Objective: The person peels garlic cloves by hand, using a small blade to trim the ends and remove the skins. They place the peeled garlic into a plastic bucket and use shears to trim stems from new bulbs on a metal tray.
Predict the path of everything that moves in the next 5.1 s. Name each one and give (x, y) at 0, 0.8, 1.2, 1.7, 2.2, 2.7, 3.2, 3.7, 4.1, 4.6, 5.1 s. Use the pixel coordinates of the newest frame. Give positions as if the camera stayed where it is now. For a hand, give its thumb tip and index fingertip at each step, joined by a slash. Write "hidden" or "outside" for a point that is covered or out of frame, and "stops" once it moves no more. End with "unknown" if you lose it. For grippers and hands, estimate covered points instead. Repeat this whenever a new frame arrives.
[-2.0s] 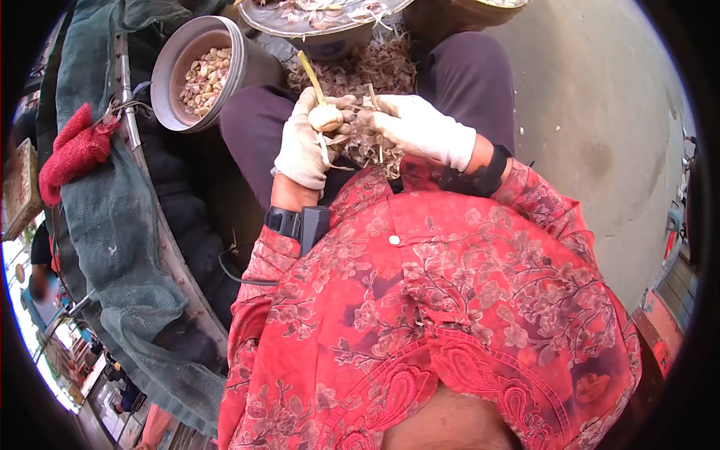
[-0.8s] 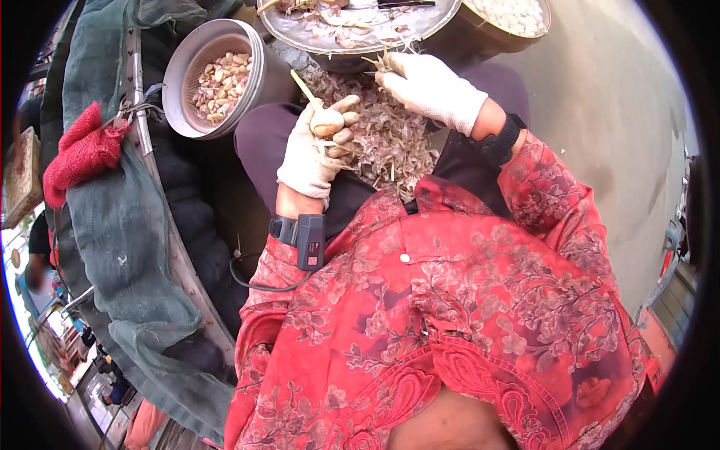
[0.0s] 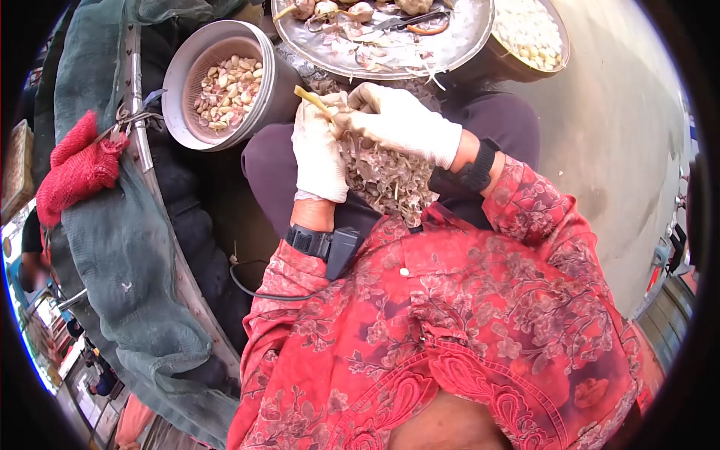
garlic bulb with long stem: (336, 119) (374, 148) (396, 154) (399, 162) (395, 154) (363, 144) (301, 121) (316, 149) (303, 153) (317, 148) (352, 173)
garlic segment with stalk: hidden hidden hidden hidden hidden (402, 140) (407, 122) (371, 87) (222, 50) hidden hidden
left hand: (320, 100)/(334, 98) (389, 160)/(376, 120) (409, 166)/(400, 126) (407, 168)/(397, 137) (379, 148)/(380, 129) (354, 144)/(355, 117) (295, 119)/(298, 94) (309, 128)/(319, 120) (303, 146)/(308, 136) (330, 160)/(311, 138) (362, 179)/(354, 159)
right hand: (345, 119)/(352, 109) (381, 138)/(377, 140) (395, 139)/(384, 153) (410, 154)/(393, 164) (410, 145)/(388, 136) (403, 134)/(383, 133) (410, 118)/(371, 124) (383, 73)/(367, 77) (263, 29)/(263, 25) (308, 160)/(328, 142) (357, 164)/(364, 154)

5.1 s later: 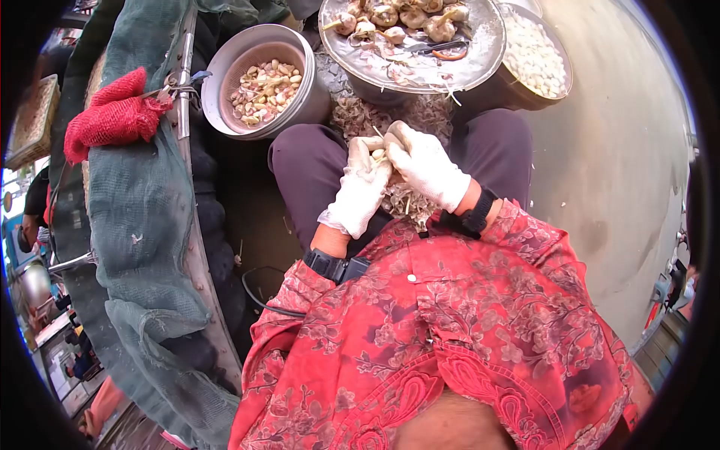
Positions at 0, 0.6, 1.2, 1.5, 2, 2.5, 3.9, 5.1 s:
garlic bulb with long stem: (379, 155) (399, 146) (406, 125) (393, 130) (384, 119) (387, 118) (393, 136) (410, 156)
small dark blade: (448, 46) (448, 46) (448, 46) (448, 46) (448, 46) (431, 48) (425, 131) (444, 154)
left hand: (388, 160)/(383, 144) (404, 145)/(400, 129) (412, 120)/(410, 111) (396, 110)/(398, 111) (389, 99)/(392, 104) (390, 97)/(395, 102) (405, 135)/(402, 112) (422, 159)/(426, 134)
right hand: (385, 148)/(391, 143) (424, 135)/(418, 144) (422, 114)/(420, 127) (444, 61)/(445, 64) (458, 23)/(459, 25) (432, 48)/(441, 50) (430, 128)/(425, 132) (449, 154)/(442, 165)

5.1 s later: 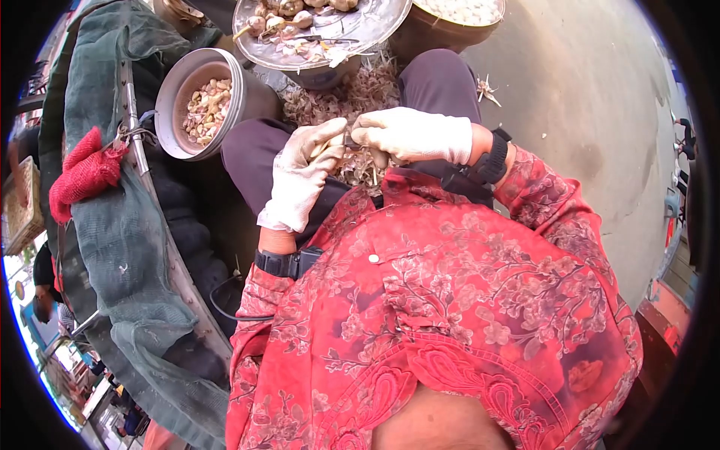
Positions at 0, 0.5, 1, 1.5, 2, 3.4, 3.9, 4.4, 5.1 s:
garlic bulb with long stem: (322, 148) (320, 149) (329, 148) (328, 147) (330, 146) (341, 171) (340, 163) (340, 144) (359, 130)
small dark blade: (350, 139) (351, 145) (353, 140) (350, 139) hidden (358, 167) (375, 185) (396, 69) (437, 14)
left hand: (334, 148)/(335, 122) (339, 151)/(336, 126) (328, 137)/(333, 123) (339, 140)/(339, 126) (323, 133)/(339, 125) (348, 172)/(352, 153) (335, 149)/(343, 134) (350, 146)/(337, 115) (368, 125)/(359, 99)
right hand: (354, 138)/(359, 149) (361, 139)/(360, 150) (363, 141)/(363, 146) (358, 133)/(362, 145) (365, 144)/(360, 151) (377, 166)/(375, 161) (387, 176)/(381, 173) (388, 83)/(391, 82) (434, 16)/(431, 24)

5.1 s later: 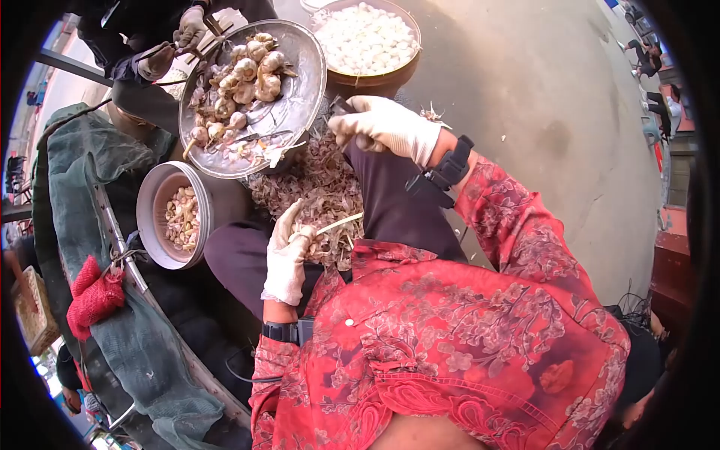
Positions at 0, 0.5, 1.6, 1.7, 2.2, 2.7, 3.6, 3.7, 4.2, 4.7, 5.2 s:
garlic bulb with long stem: (306, 234) (313, 249) (317, 252) (318, 254) (321, 253) (320, 249) (287, 262) (287, 261) (285, 260) (278, 259) (279, 260)
small dark blade: (343, 107) (438, 99) hidden hidden hidden (499, 215) (290, 243) (289, 241) (289, 242) (280, 232) (281, 239)
left hand: (311, 231)/(300, 205) (317, 233)/(319, 222) (318, 240)/(320, 234) (320, 239)/(323, 232) (320, 238)/(325, 232) (318, 233)/(325, 227) (296, 263)/(274, 228) (297, 260)/(277, 230) (293, 262)/(287, 245) (280, 258)/(274, 241) (276, 264)/(276, 244)
right hand: (335, 124)/(337, 127) (432, 105)/(429, 117) (451, 286)/(453, 282) (450, 289)/(452, 284) (466, 292)/(472, 286) (506, 229)/(508, 224) (286, 261)/(296, 246) (287, 259)/(298, 247) (282, 258)/(291, 251) (278, 246)/(280, 248) (282, 243)/(283, 257)

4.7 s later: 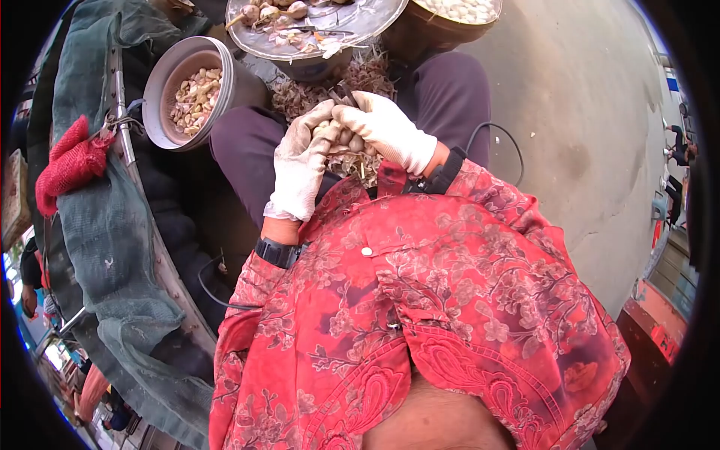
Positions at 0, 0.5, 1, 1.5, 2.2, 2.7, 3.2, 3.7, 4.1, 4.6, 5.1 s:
garlic bulb with long stem: (326, 130) (330, 131) (326, 129) (317, 140) (316, 150) (310, 142) (314, 147) (314, 152) (318, 154) (316, 163) (316, 162)
small dark blade: (343, 96) (340, 106) (337, 116) (334, 126) (332, 140) (326, 137) (328, 134) (334, 140) (337, 142) (336, 152) (336, 143)
left hand: (331, 129)/(327, 108) (328, 132)/(330, 111) (327, 125)/(327, 112) (318, 130)/(317, 115) (317, 138)/(323, 130) (312, 133)/(316, 121) (317, 145)/(319, 120) (317, 144)/(324, 125) (318, 147)/(320, 129) (322, 153)/(330, 144) (312, 143)/(331, 135)
right hand: (336, 111)/(333, 118) (340, 110)/(337, 129) (332, 110)/(334, 125) (344, 126)/(349, 135) (346, 142)/(336, 143) (339, 139)/(336, 142) (341, 137)/(343, 133) (348, 144)/(349, 143) (355, 145)/(355, 143) (350, 153)/(352, 153) (350, 146)/(348, 147)

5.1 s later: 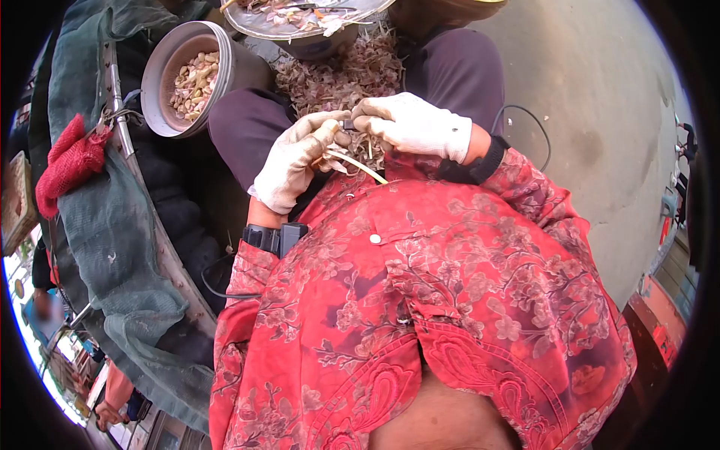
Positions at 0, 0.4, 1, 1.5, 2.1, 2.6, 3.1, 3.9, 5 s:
garlic bulb with long stem: (327, 144) (322, 145) (331, 134) (338, 125) (338, 96) (336, 90) (330, 109) (318, 117) (333, 117)
small dark blade: (349, 124) (349, 129) (362, 90) (361, 86) (358, 82) (358, 79) (341, 80) hidden (349, 89)
peeled garlic clove: hidden hidden (343, 108) outside hidden hidden hidden hidden hidden
left hand: (324, 124)/(343, 116) (320, 119)/(339, 116) (329, 104)/(339, 111) (335, 105)/(343, 103) (347, 91)/(330, 52) (339, 95)/(331, 71) (337, 113)/(334, 91) (306, 104)/(316, 95) (323, 104)/(333, 97)
right hand: (364, 127)/(361, 128) (355, 137)/(364, 138) (352, 104)/(354, 105) outside (344, 98)/(347, 111) (347, 92)/(349, 95) (329, 104)/(341, 102) (357, 80)/(339, 88) (341, 103)/(353, 105)

